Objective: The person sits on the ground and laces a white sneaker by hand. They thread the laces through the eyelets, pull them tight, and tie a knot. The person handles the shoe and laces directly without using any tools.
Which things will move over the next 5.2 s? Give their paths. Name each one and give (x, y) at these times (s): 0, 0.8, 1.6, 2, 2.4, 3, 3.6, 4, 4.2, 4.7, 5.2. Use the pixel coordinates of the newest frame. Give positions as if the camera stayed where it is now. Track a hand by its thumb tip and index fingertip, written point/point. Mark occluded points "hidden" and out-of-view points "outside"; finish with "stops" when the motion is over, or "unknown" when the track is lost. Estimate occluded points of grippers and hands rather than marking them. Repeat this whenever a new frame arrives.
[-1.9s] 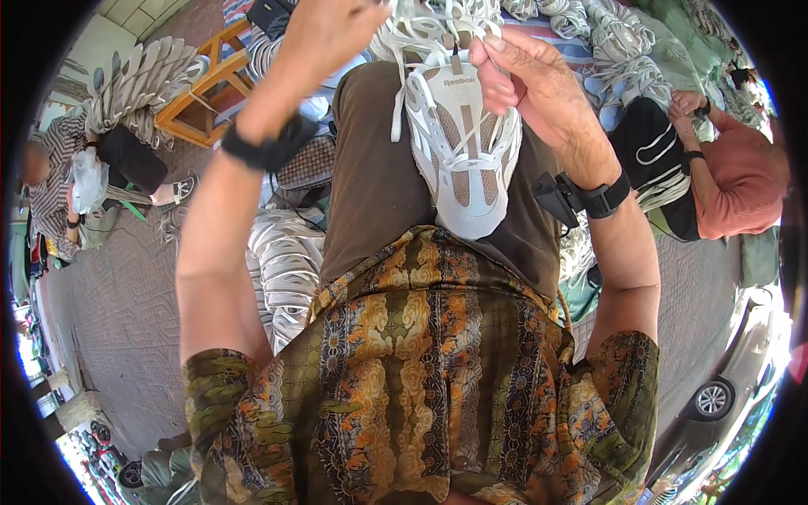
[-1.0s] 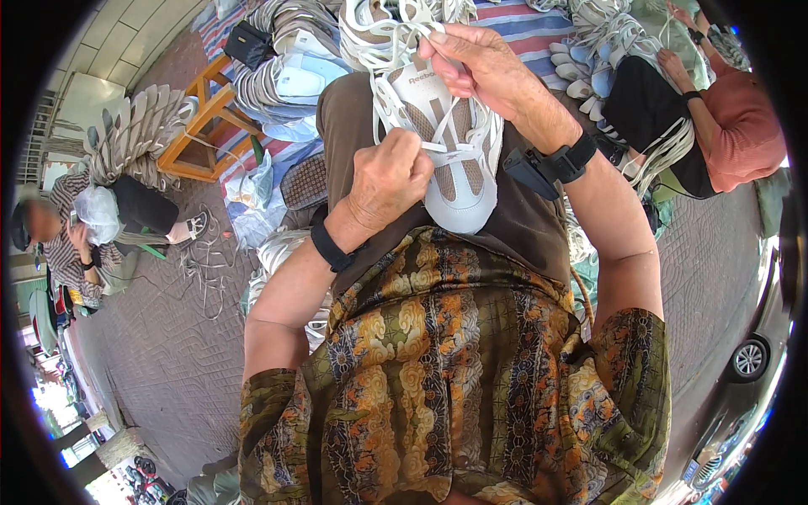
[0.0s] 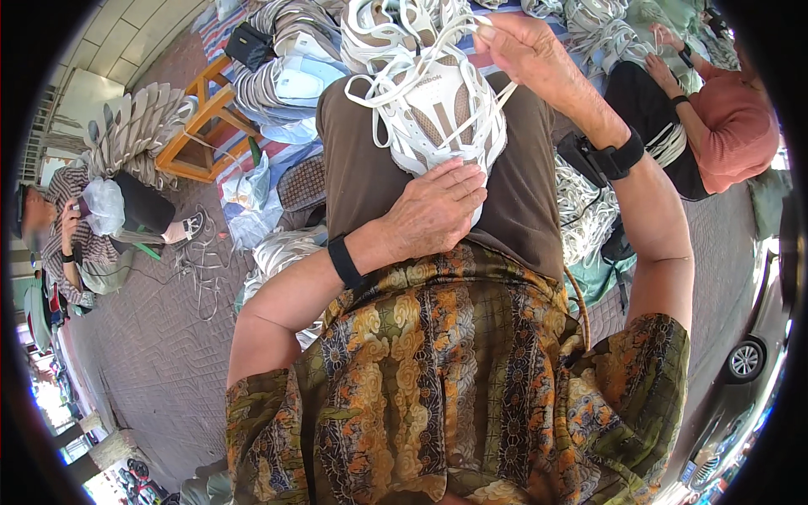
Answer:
white flat shoelace: (460, 131) (429, 115) (420, 122) (419, 113) (425, 118) (436, 122) (433, 111) (441, 119) (440, 120) stops
left hand: (465, 213)/(484, 192) (400, 140)/(412, 134) (354, 74)/(374, 89) (322, 48)/(347, 59) (342, 55)/(366, 65) (357, 51)/(381, 59) (363, 48)/(390, 60) (367, 49)/(398, 66) (361, 49)/(389, 60) (334, 57)/(356, 70) (336, 49)/(360, 61)
right hand: (481, 34)/(481, 52) (338, 14)/(361, 42) (470, 76)/(474, 72) (479, 160)/(474, 144) (470, 153)/(471, 140) (483, 150)/(485, 145) (453, 156)/(455, 147) (465, 156)/(470, 148) (477, 146)/(474, 138) (476, 148)/(475, 140) (493, 139)/(491, 135)

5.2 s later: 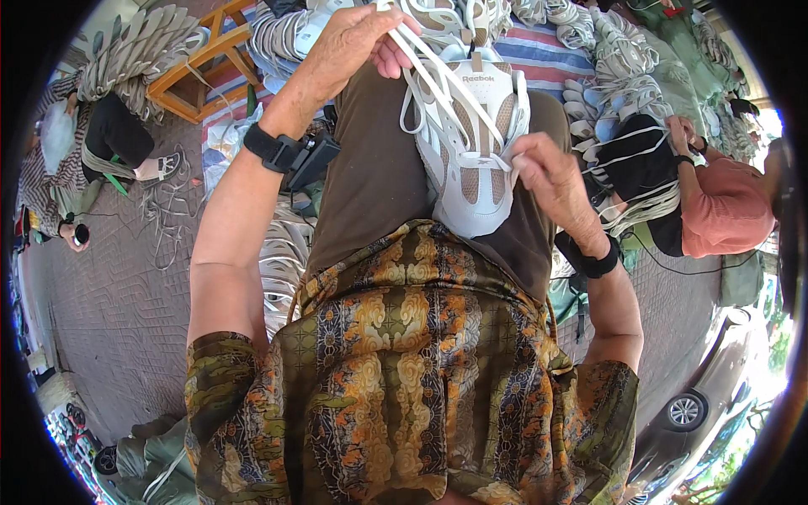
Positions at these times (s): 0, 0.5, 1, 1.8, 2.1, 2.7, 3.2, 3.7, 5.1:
white flat shoelace: (463, 121) (480, 114) (448, 116) (473, 115) (490, 137) (483, 140) (472, 140) (477, 143) (478, 152)
left hand: (399, 16)/(414, 37) outside/(448, 9) (294, 19)/(314, 12) unknown
right hand: (521, 157)/(520, 153) (502, 120)/(496, 117) (502, 123)/(490, 114) (477, 136)/(467, 126) (611, 121)/(597, 133) (719, 121)/(714, 115) (602, 129)/(598, 118) (526, 158)/(530, 139) (562, 108)/(558, 90)

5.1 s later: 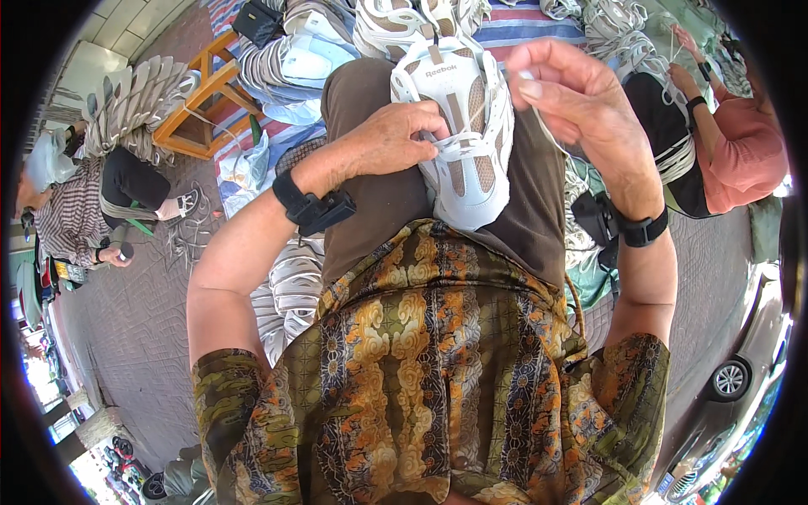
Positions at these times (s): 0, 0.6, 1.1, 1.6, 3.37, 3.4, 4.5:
left hand: (430, 153)/(441, 145) (435, 152)/(444, 141) (439, 156)/(445, 143) (439, 155)/(441, 148) (435, 149)/(430, 146) (436, 149)/(431, 147) (325, 133)/(333, 135)
right hand: (527, 79)/(520, 61) (470, 128)/(469, 121) (466, 111)/(460, 106) (474, 117)/(476, 114) (550, 86)/(551, 84) (565, 79)/(564, 78) (492, 121)/(498, 114)

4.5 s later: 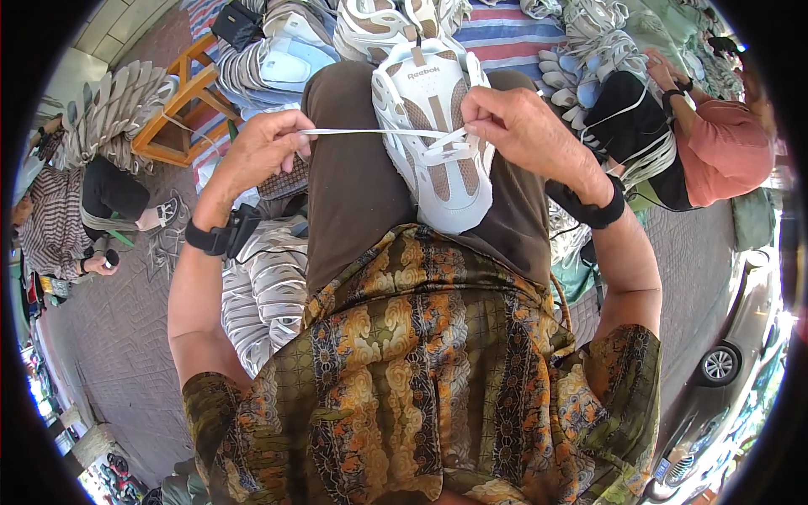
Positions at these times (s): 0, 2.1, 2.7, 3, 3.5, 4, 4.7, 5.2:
white flat shoelace: (442, 139) (449, 140) (447, 139) (455, 142) (456, 156) (460, 156) (447, 147) (445, 148)
left hand: (307, 139)/(315, 141) (264, 158)/(265, 141) (281, 160)/(284, 151) (152, 207)/(153, 203) (108, 319)/(106, 312) (123, 335)/(121, 327) (360, 125)/(364, 118) (402, 129)/(399, 125)
right hand: (475, 127)/(481, 119) (642, 122)/(634, 113) (712, 215)/(710, 207) (738, 257)/(735, 247) (759, 303)/(761, 292) (767, 303)/(770, 290) (486, 133)/(490, 131) (492, 133)/(485, 132)

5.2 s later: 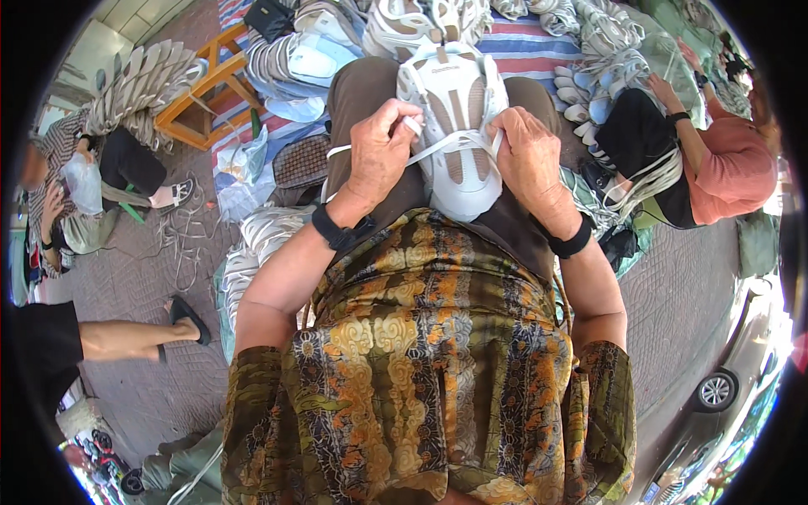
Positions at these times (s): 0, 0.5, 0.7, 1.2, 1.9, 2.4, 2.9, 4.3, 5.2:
left hand: (421, 120)/(419, 117) (415, 130)/(427, 125) (416, 134)/(427, 128) (406, 126)/(427, 111) (426, 134)/(425, 126) (435, 125)/(428, 123) (439, 125)/(434, 125) outside (421, 133)/(412, 128)
right hand: (503, 130)/(497, 128) (507, 132)/(496, 126) (495, 128)/(499, 125) (525, 114)/(520, 101) (498, 130)/(489, 119) (500, 123)/(501, 123) (490, 118)/(489, 117) (533, 167)/(533, 160) (614, 127)/(614, 139)

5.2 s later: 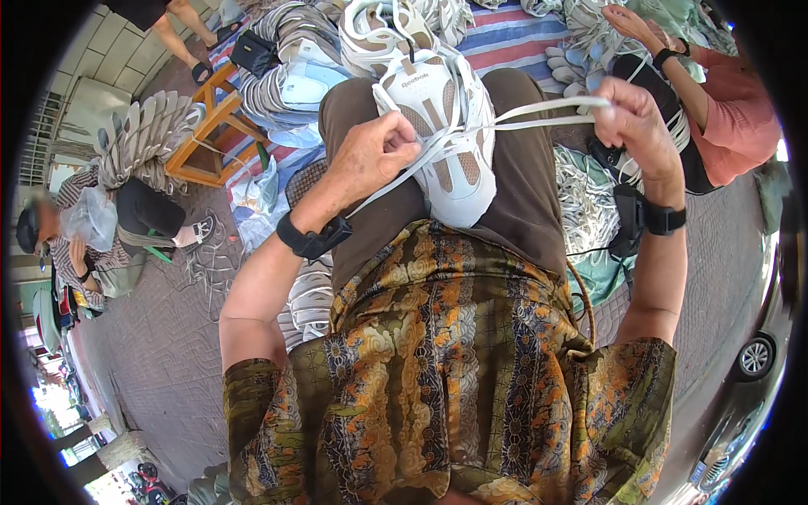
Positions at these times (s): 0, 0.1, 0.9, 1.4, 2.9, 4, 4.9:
white flat shoelace: (457, 135) (454, 133) (463, 128) (447, 132) (438, 132) (438, 130) (427, 135)
left hand: (414, 147)/(404, 143) (417, 151)/(405, 143) (423, 138)/(417, 133) (348, 145)/(349, 149) (408, 137)/(404, 137) (403, 133)/(406, 117) (336, 141)/(335, 142)
right hand: (602, 106)/(606, 118) (588, 126)/(601, 133) (606, 77)/(580, 73) (581, 87)/(555, 91) (469, 114)/(469, 112) (476, 117)/(469, 108) (466, 132)/(475, 125)

